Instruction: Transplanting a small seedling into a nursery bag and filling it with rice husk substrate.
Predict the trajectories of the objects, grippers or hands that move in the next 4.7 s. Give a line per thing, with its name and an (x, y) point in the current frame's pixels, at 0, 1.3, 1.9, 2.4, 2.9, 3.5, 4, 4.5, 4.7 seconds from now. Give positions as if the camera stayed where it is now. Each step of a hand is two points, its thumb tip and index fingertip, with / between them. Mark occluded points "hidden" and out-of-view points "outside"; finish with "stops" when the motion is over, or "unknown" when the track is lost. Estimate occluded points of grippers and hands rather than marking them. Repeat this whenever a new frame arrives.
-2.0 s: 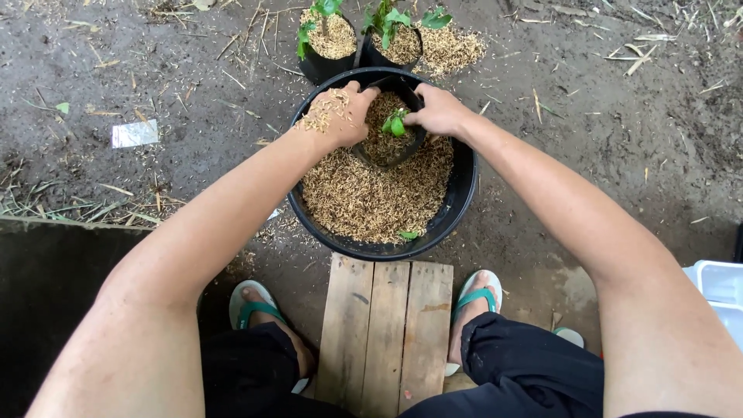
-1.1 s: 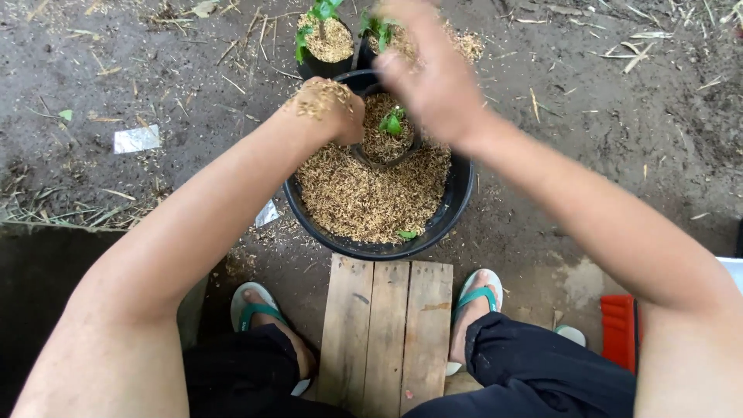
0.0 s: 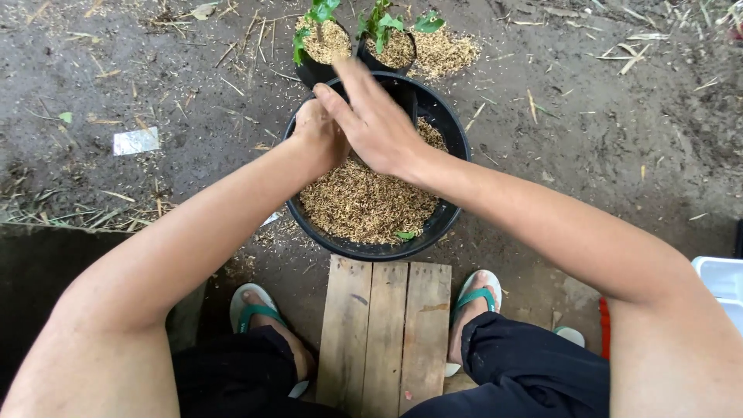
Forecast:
black nursery bag with small seedling: (392, 114) (392, 114) (392, 114) (392, 114) (392, 114) (392, 114) (381, 123) stops
left hand: (348, 140)/(342, 134) (351, 152)/(370, 110) (372, 146)/(388, 112) (359, 102)/(358, 96) (377, 120)/(380, 113) (356, 79)/(350, 74) (362, 137)/(352, 109) (368, 152)/(345, 114) (379, 145)/(348, 112)
right hand: (325, 88)/(337, 51) (315, 112)/(341, 49) (320, 132)/(340, 62) (332, 182)/(334, 90) (357, 166)/(355, 101) (417, 107)/(428, 68) (395, 148)/(410, 115) (386, 159)/(408, 120) (382, 147)/(409, 114)

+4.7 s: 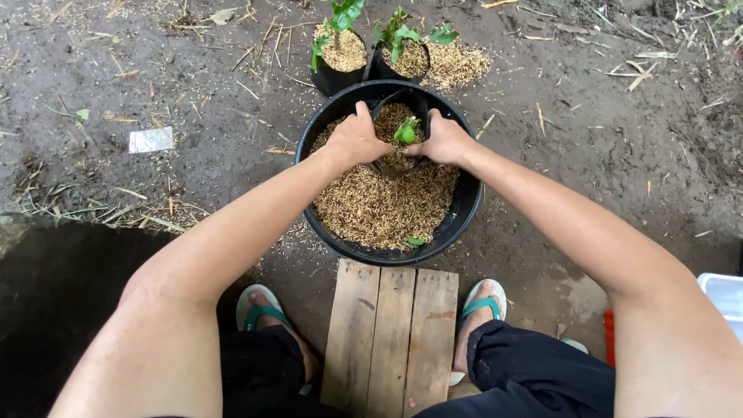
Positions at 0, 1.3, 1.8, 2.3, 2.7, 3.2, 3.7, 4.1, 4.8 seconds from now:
handful of rice husks: hidden (408, 206) (440, 129) (422, 109) (428, 110) (417, 109) hidden hidden hidden
left hand: (394, 151)/(365, 118) (384, 125)/(389, 81) (385, 176)/(389, 94) (389, 174)/(391, 89) (411, 133)/(402, 113) (400, 128)/(396, 112) (400, 127)/(394, 115) (401, 123)/(394, 114) (357, 113)/(366, 96)
right hand: (398, 153)/(424, 122) (411, 218)/(393, 205) (439, 144)/(421, 130) (430, 121)/(402, 107) (422, 117)/(412, 111) (429, 111)/(402, 105) (421, 109)/(415, 106) (424, 176)/(404, 136) (434, 168)/(407, 134)

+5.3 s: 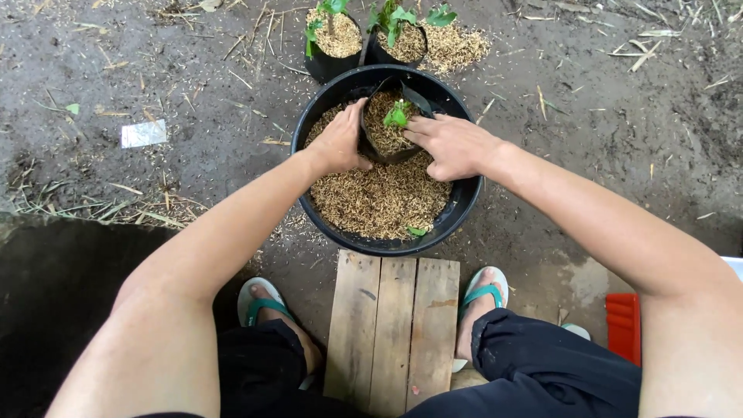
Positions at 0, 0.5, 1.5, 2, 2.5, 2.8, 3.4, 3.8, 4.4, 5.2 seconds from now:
left hand: (371, 172)/(367, 99) (377, 170)/(367, 102) (353, 120)/(378, 92) (353, 126)/(384, 84) (367, 133)/(387, 84) (378, 149)/(391, 89) (361, 137)/(381, 94) (358, 137)/(379, 92) (357, 132)/(380, 89) (359, 131)/(382, 92)
right hand: (437, 163)/(407, 135) (431, 173)/(399, 144) (378, 191)/(370, 141) (370, 186)/(367, 134) (391, 191)/(393, 144) (410, 178)/(428, 167) (427, 155)/(404, 118) (425, 153)/(398, 122) (426, 144)/(393, 121) (437, 146)/(401, 116)

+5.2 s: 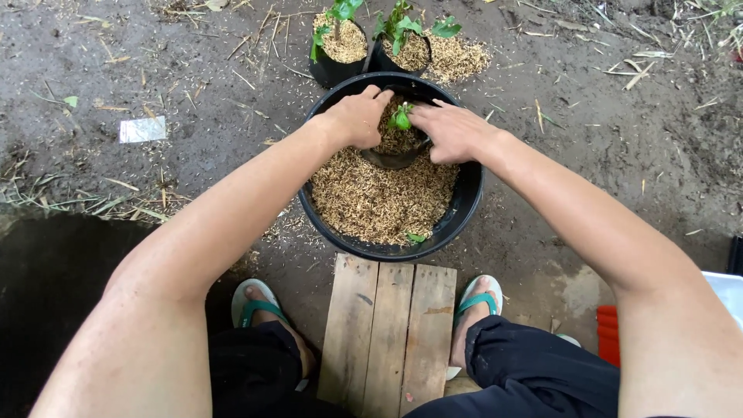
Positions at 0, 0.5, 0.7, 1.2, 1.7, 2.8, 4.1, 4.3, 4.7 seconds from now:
left hand: (366, 133)/(390, 95) (384, 161)/(391, 94) (395, 171)/(390, 95) (384, 154)/(385, 95) (372, 144)/(382, 101) stops
right hand: (443, 150)/(408, 120) (447, 170)/(414, 139) (442, 179)/(414, 149) (420, 193)/(391, 155) (403, 190)/(384, 149) (423, 175)/(416, 138) (437, 164)/(405, 124) (437, 167)/(407, 132) (435, 161)/(415, 141)

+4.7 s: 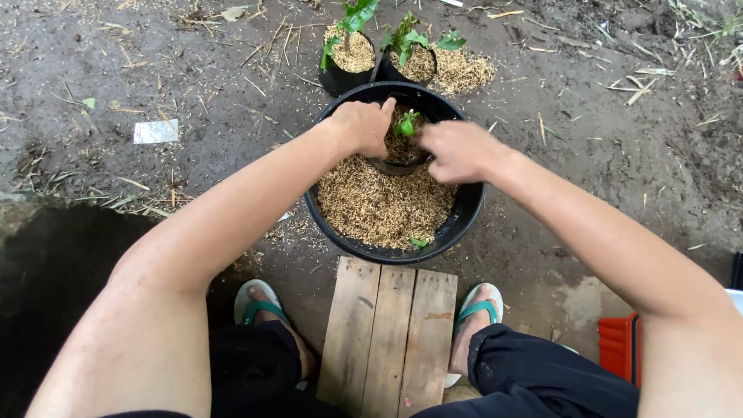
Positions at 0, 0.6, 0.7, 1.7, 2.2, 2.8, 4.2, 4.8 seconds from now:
handful of rice husks: hidden hidden hidden (394, 194) (435, 114) (430, 112) (424, 106) hidden
left hand: (379, 149)/(390, 101) (382, 124)/(401, 97) (381, 123)/(398, 97) (381, 124)/(395, 100) (388, 137)/(403, 93) stops
right hand: (439, 167)/(420, 148) (352, 204)/(364, 195) (329, 199)/(332, 166) (394, 206)/(384, 201) (422, 125)/(422, 109) (419, 113)/(419, 111) (429, 110)/(406, 109) (423, 111)/(406, 106)

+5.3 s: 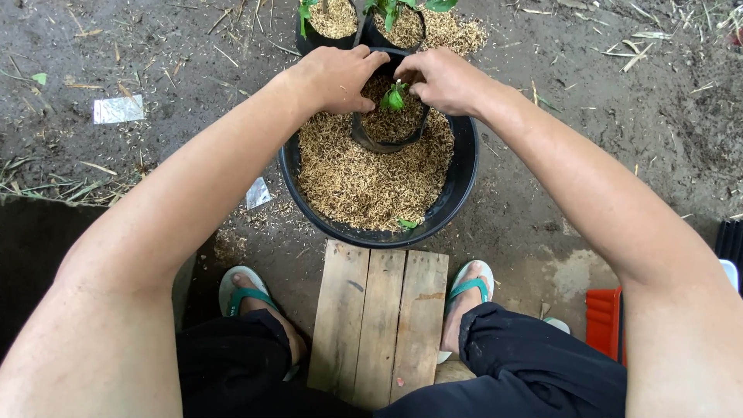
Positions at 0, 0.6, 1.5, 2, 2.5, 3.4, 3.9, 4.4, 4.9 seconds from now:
handful of rice husks: hidden hidden hidden (375, 201) (392, 158) (417, 93) (418, 104) hidden hidden
left hand: (374, 107)/(387, 52) (376, 102)/(382, 86) unknown
right hand: (411, 87)/(394, 75) (405, 168)/(411, 157) (374, 211)/(352, 171) (378, 205)/(346, 194) (390, 171)/(370, 164) (404, 104)/(403, 85) (406, 112)/(395, 104) (399, 123)/(388, 119) (390, 126)/(380, 118)

